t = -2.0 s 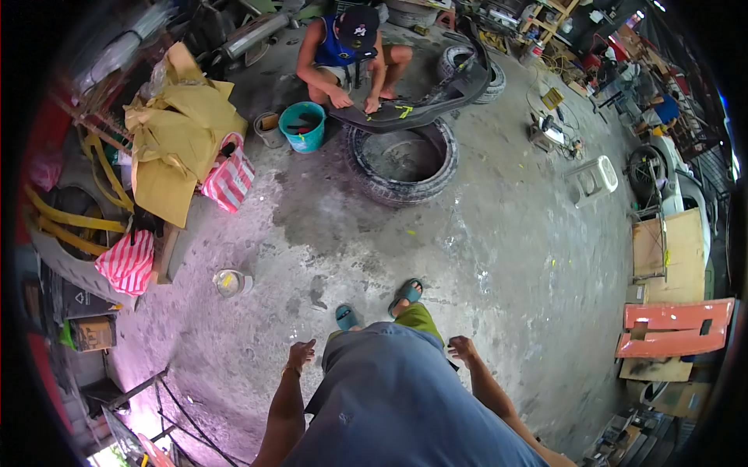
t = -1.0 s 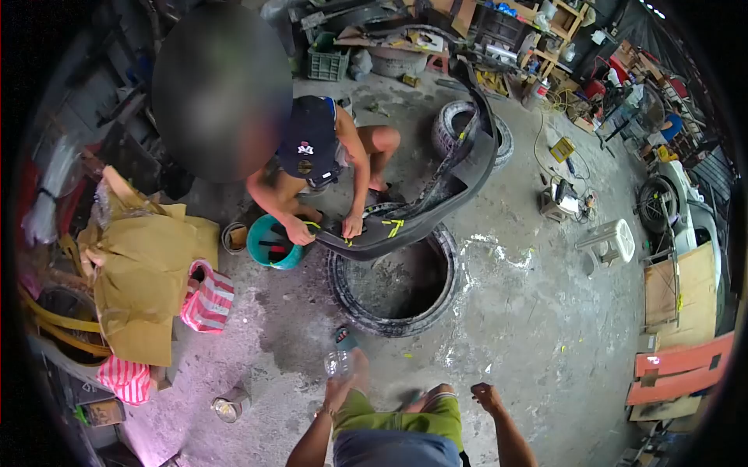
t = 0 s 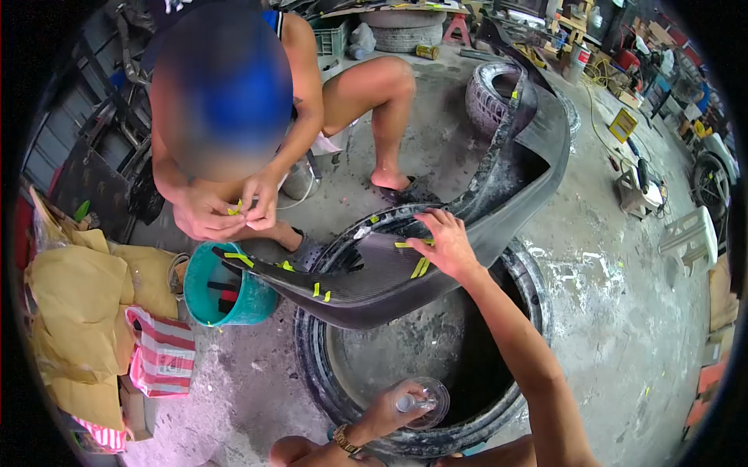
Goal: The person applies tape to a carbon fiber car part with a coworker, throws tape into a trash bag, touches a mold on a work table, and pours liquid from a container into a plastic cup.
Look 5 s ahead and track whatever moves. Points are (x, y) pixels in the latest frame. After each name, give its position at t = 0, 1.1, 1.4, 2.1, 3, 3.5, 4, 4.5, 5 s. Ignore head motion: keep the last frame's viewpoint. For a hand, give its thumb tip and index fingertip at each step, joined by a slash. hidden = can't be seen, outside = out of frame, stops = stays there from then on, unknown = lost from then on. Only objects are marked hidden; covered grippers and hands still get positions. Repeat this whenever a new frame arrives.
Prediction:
yellow tape strip: (417, 267) (417, 267) (417, 267) (417, 267) (418, 269) (420, 267) (422, 265) (451, 241) (418, 300)
right hand: (412, 240)/(420, 213) (427, 240)/(412, 218) (438, 246)/(432, 234) (423, 290)/(423, 282) (422, 272)/(425, 264) (417, 281)/(417, 278) (427, 268)/(431, 263) (458, 248)/(462, 243) (426, 301)/(426, 294)

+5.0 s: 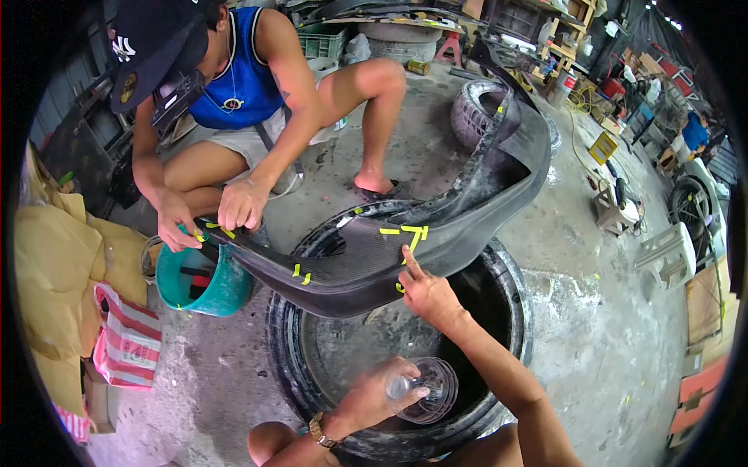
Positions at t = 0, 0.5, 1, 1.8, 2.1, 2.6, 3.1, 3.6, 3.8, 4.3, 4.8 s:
clear plastic cup with small bottle: (423, 389) (415, 386) (292, 338) (341, 352) (369, 354) (394, 369) (392, 364) (391, 362) (393, 363) (391, 367) (389, 368)
yellow tape strip: (400, 287) (392, 306) (456, 277) (504, 282) stops
left hand: (422, 392)/(414, 373) (415, 387)/(408, 373) (347, 344)/(334, 327) (385, 358)/(376, 344) (395, 362)/(388, 348) (410, 372)/(401, 364) (403, 369)/(396, 359) (404, 371)/(396, 360) (404, 373)/(396, 362) (402, 375)/(392, 364) (397, 378)/(387, 364)
right hand: (408, 288)/(409, 280) (406, 311)/(410, 302) (469, 280)/(472, 276) (521, 286)/(520, 280) (482, 271)/(483, 261) (406, 268)/(412, 255) (392, 231)/(380, 228) (393, 228)/(382, 228) (394, 229)/(383, 229) (395, 226)/(383, 224) (398, 232)/(384, 228)

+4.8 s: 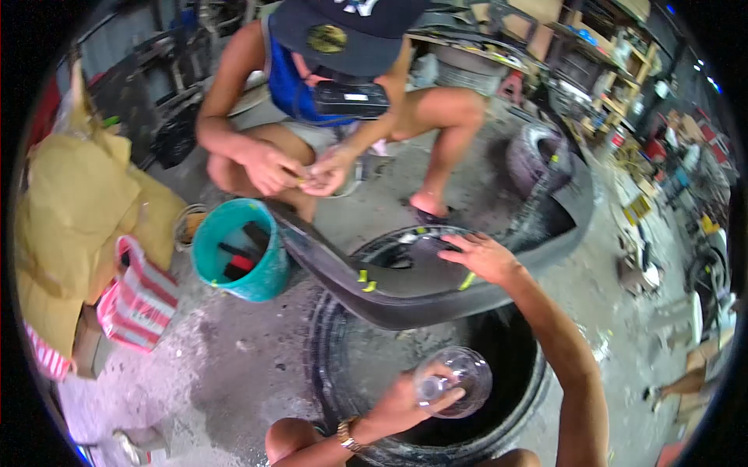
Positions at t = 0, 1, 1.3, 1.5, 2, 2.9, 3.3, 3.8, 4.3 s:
clear plastic cup with small bottle: (452, 382) (440, 371) (439, 378) (437, 378) (425, 386) (439, 387) (434, 387) (438, 388) (446, 388)
short yellow tape strip: hidden hidden (463, 259) (495, 281) (555, 323) (545, 316) (541, 314) hidden hidden
right hand: (465, 259)/(453, 253) (454, 256)/(453, 253) (470, 266)/(474, 260) (491, 264)/(496, 261) (566, 320)/(561, 321) (553, 310)/(558, 298) (547, 309)/(549, 308) (552, 316)/(551, 311) (545, 316)/(547, 310)

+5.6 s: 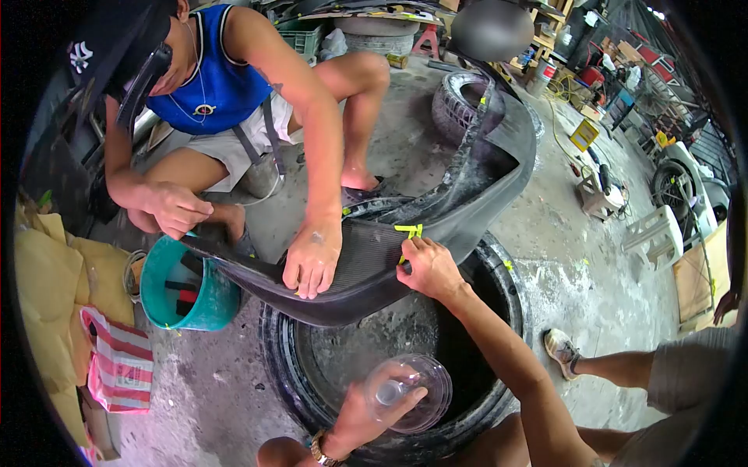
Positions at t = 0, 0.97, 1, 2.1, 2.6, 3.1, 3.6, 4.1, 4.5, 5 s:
clear plastic cup with small bottle: (408, 393) (401, 394) (402, 393) (397, 394) (397, 393) (405, 388) (405, 392) (405, 396) (400, 400) (391, 402)
small yellow tape piece: (403, 260) (404, 257) (403, 257) (509, 264) stops
yellow tape strip: (406, 228) (406, 228) (406, 228) (406, 228) (406, 228) hidden hidden hidden (404, 217) (494, 255)
right hand: (402, 263)/(410, 251) (401, 268)/(407, 263) (401, 268)/(407, 263) (521, 260)/(521, 256) (519, 290)/(516, 278) (410, 233)/(403, 226) (407, 232)/(406, 226) (406, 230)/(407, 225) (409, 233)/(410, 225) (502, 253)/(499, 250)

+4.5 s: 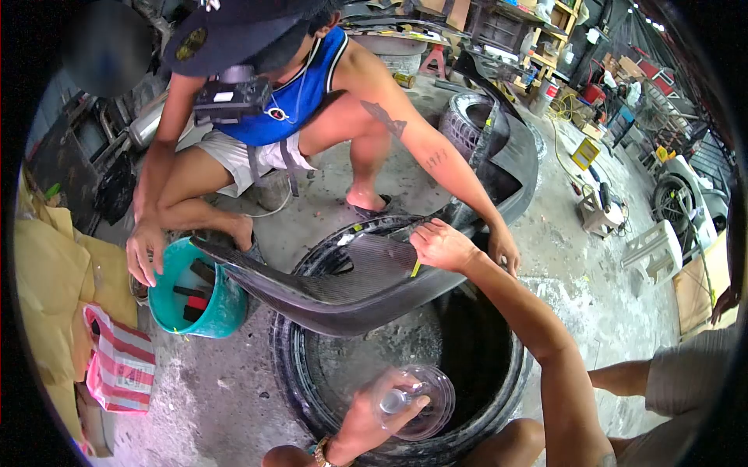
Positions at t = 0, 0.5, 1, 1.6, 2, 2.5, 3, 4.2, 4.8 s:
clear plastic cup with small bottle: (414, 402) (404, 404) (405, 398) (422, 401) (408, 403) (407, 405) (407, 407) (422, 404) (436, 409)
yellow tape strip: (415, 235) (498, 271) (507, 279) (511, 280) (513, 277) (509, 282) (510, 282) (522, 300) (522, 300)
left hand: (425, 399)/(414, 383) (423, 397)/(418, 384) (425, 394)/(419, 383) (433, 396)/(423, 381) (428, 399)/(419, 387) (428, 400)/(422, 388) (426, 401)/(420, 386) (435, 402)/(427, 387) (434, 406)/(428, 390)
right hand: (419, 250)/(420, 242) (505, 269)/(502, 267) (509, 277)/(512, 272) (513, 278)/(513, 273) (520, 290)/(515, 278) (513, 281)/(514, 281) (514, 283)/(519, 278) (534, 309)/(537, 282) (420, 277)/(426, 270)

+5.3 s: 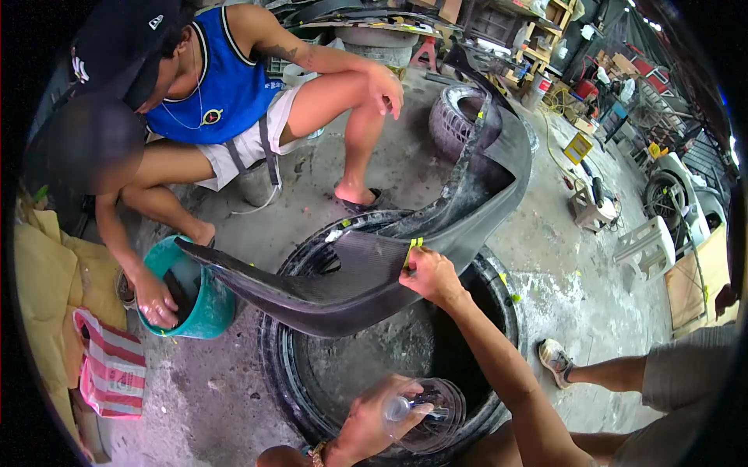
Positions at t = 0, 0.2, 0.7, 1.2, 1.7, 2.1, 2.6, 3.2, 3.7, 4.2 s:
long yellow tape strip: (411, 248) (409, 256) (411, 249) (421, 249) (495, 223) (520, 294) (512, 297) (519, 297) stops
left hand: (427, 406)/(417, 389) (425, 406)/(415, 391) (424, 405)/(414, 388) (422, 404)/(414, 385) (430, 402)/(420, 390) (441, 403)/(430, 391) (438, 405)/(431, 390) (442, 407)/(434, 391) (442, 404)/(431, 390) (439, 405)/(428, 391)
right hand: (406, 268)/(414, 261) (415, 268)/(417, 261) (405, 273)/(409, 270) (436, 250)/(443, 246) (507, 232)/(511, 227) (532, 294)/(535, 292) (521, 306)/(521, 294) (523, 307)/(528, 286) (522, 313)/(519, 307) (531, 306)/(528, 298)

